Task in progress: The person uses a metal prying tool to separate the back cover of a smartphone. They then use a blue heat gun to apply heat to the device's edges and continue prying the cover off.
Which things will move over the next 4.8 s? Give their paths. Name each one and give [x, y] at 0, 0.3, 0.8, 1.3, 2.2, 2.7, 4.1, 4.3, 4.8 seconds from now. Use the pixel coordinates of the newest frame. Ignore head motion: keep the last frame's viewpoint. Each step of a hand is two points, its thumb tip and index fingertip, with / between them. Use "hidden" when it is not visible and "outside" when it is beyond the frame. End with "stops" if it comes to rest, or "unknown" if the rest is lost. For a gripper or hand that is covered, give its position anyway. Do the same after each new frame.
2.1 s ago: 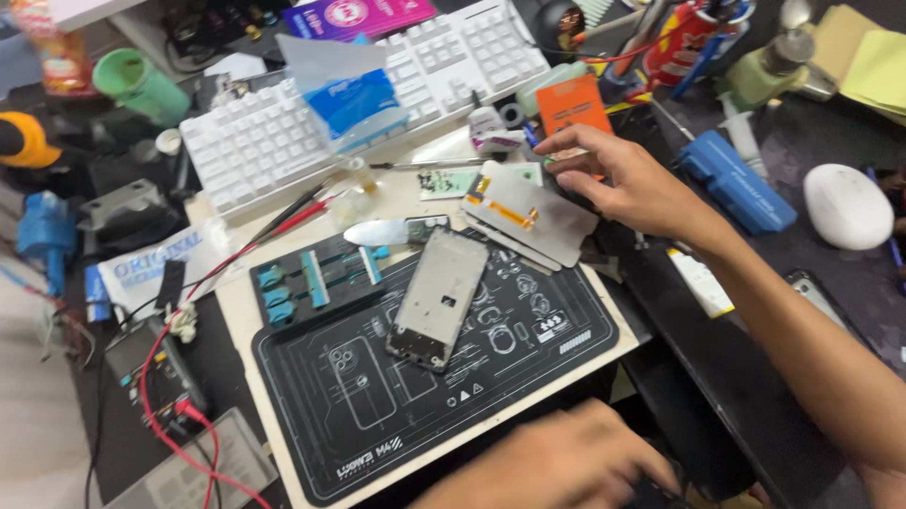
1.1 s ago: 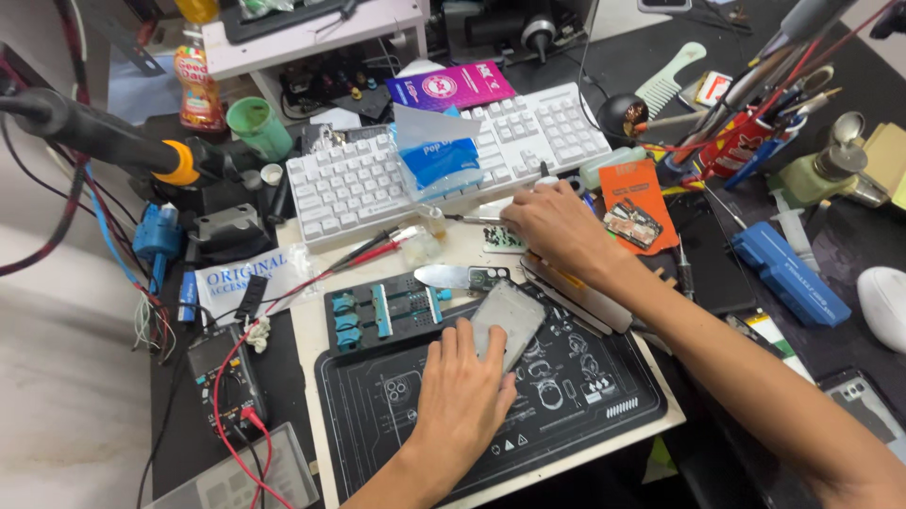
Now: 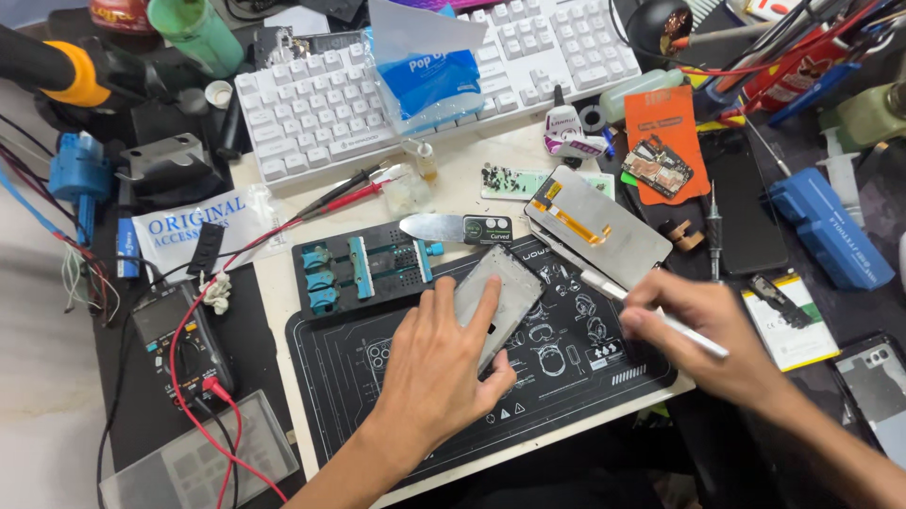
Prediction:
gray smartphone chassis: [490, 305] [488, 311] [491, 320] [492, 329] [421, 332] [409, 327] [501, 334] [512, 344] [492, 330]
silver metal prying knife: [654, 312] [607, 329] [610, 342] [627, 371] [623, 351] [563, 330] [607, 273] [619, 277] [654, 220]
small green circuit board: hidden hidden hidden hidden [491, 283] [471, 269] [536, 258] [549, 259] [601, 209]
left hand: [500, 358]/[489, 281] [504, 362]/[487, 285] [500, 375]/[495, 293] [504, 384]/[490, 299] [381, 301]/[463, 314] [369, 295]/[451, 300] [474, 324]/[519, 301] [487, 337]/[519, 302] [496, 364]/[495, 290]
right hand: [623, 318]/[623, 316] [593, 330]/[589, 304] [589, 347]/[590, 321] [591, 355]/[599, 342] [574, 338]/[569, 316] [522, 320]/[520, 303] [552, 282]/[567, 267] [562, 272]/[580, 258] [613, 200]/[610, 190]

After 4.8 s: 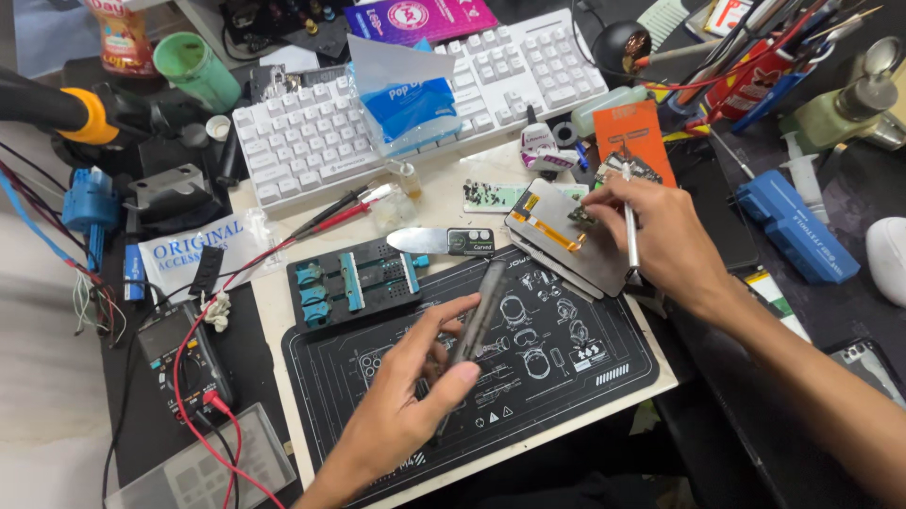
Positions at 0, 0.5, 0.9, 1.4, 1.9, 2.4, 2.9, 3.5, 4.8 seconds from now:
gray smartphone chassis: [474, 339] [462, 325] [462, 320] [466, 322] stops
silver metal prying knife: [630, 226] [643, 326] [596, 372] [583, 376] [586, 389] [586, 375] stops
left hand: [476, 372]/[476, 300] [469, 373]/[456, 302] [472, 368]/[461, 299] [478, 372]/[465, 305] stops
right hand: [592, 207]/[590, 197] [607, 293]/[608, 267] [553, 354]/[558, 338] [547, 360]/[549, 339] [547, 363]/[559, 346] [547, 353]/[558, 337] stops

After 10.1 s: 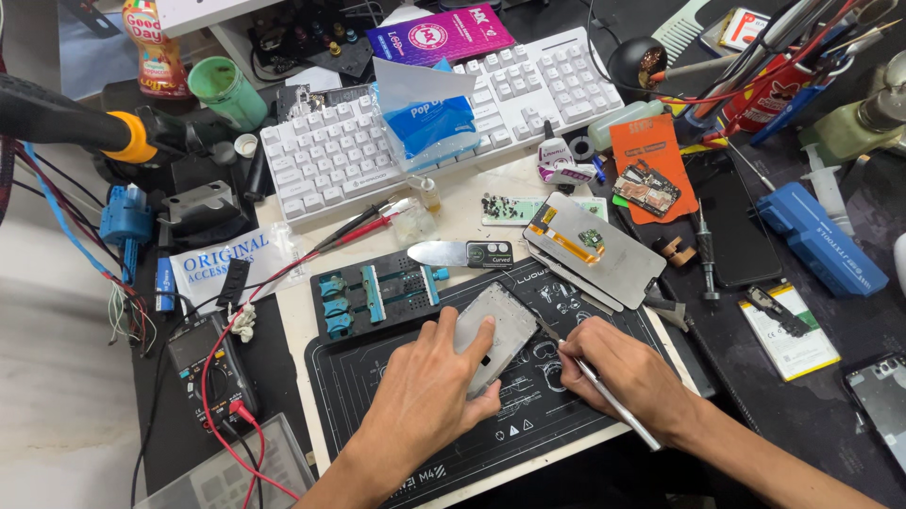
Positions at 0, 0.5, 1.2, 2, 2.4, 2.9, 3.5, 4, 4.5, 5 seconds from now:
right hand: [562, 369]/[572, 351] [560, 368]/[569, 350] [561, 367]/[574, 355] [559, 369]/[572, 353] [558, 366]/[571, 352] [560, 367]/[573, 353] [560, 360]/[563, 335] [565, 359]/[572, 341] stops

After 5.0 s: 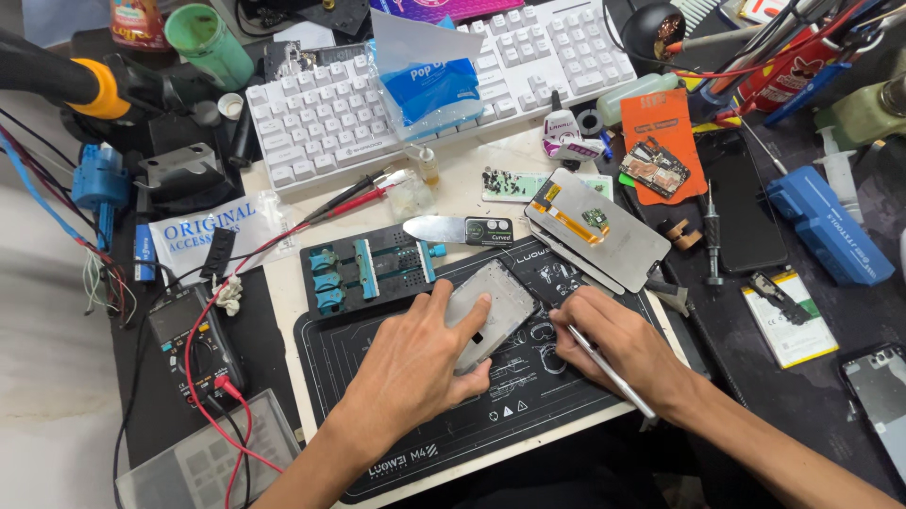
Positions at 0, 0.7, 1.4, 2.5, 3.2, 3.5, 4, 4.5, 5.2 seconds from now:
silver metal prying knife: [599, 361] [596, 363] [592, 356] [592, 353] [590, 356] [590, 355] [588, 354] [586, 347] [579, 367]
right hand: [559, 343]/[571, 325] [553, 342]/[572, 330] [553, 338]/[563, 320] [550, 339]/[560, 320] [547, 335]/[553, 319] [549, 338]/[552, 318] [549, 336]/[550, 316] [548, 336]/[549, 314] [544, 351]/[552, 330]

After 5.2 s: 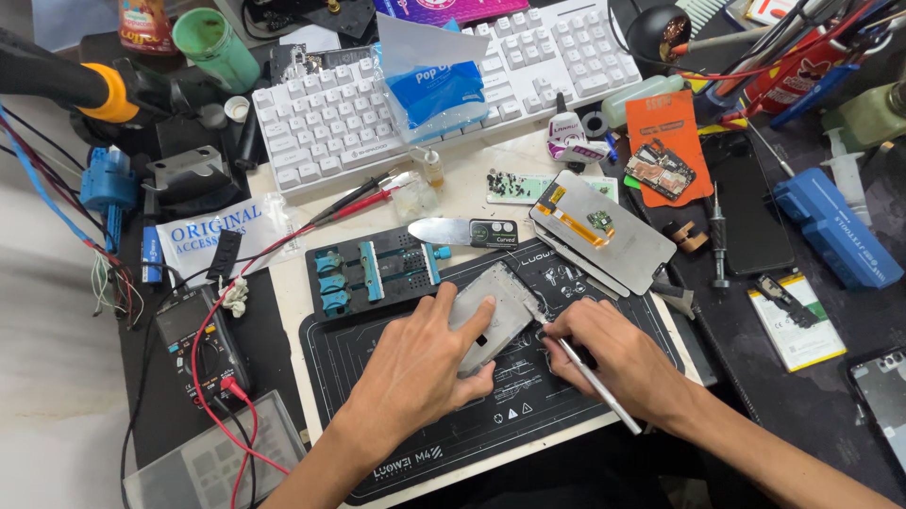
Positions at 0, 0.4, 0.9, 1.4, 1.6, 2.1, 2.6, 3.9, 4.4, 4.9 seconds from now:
silver metal prying knife: [585, 370] [597, 368] [589, 362] [593, 371] [587, 362] [592, 367] [586, 357] [583, 348] [591, 359] [582, 349]
right hand: [550, 354]/[557, 333] [561, 348]/[568, 330] [553, 343]/[564, 327] [555, 347]/[571, 337] [553, 345]/[566, 331] [552, 349]/[564, 334] [553, 347]/[564, 330] [549, 336]/[561, 321] stops

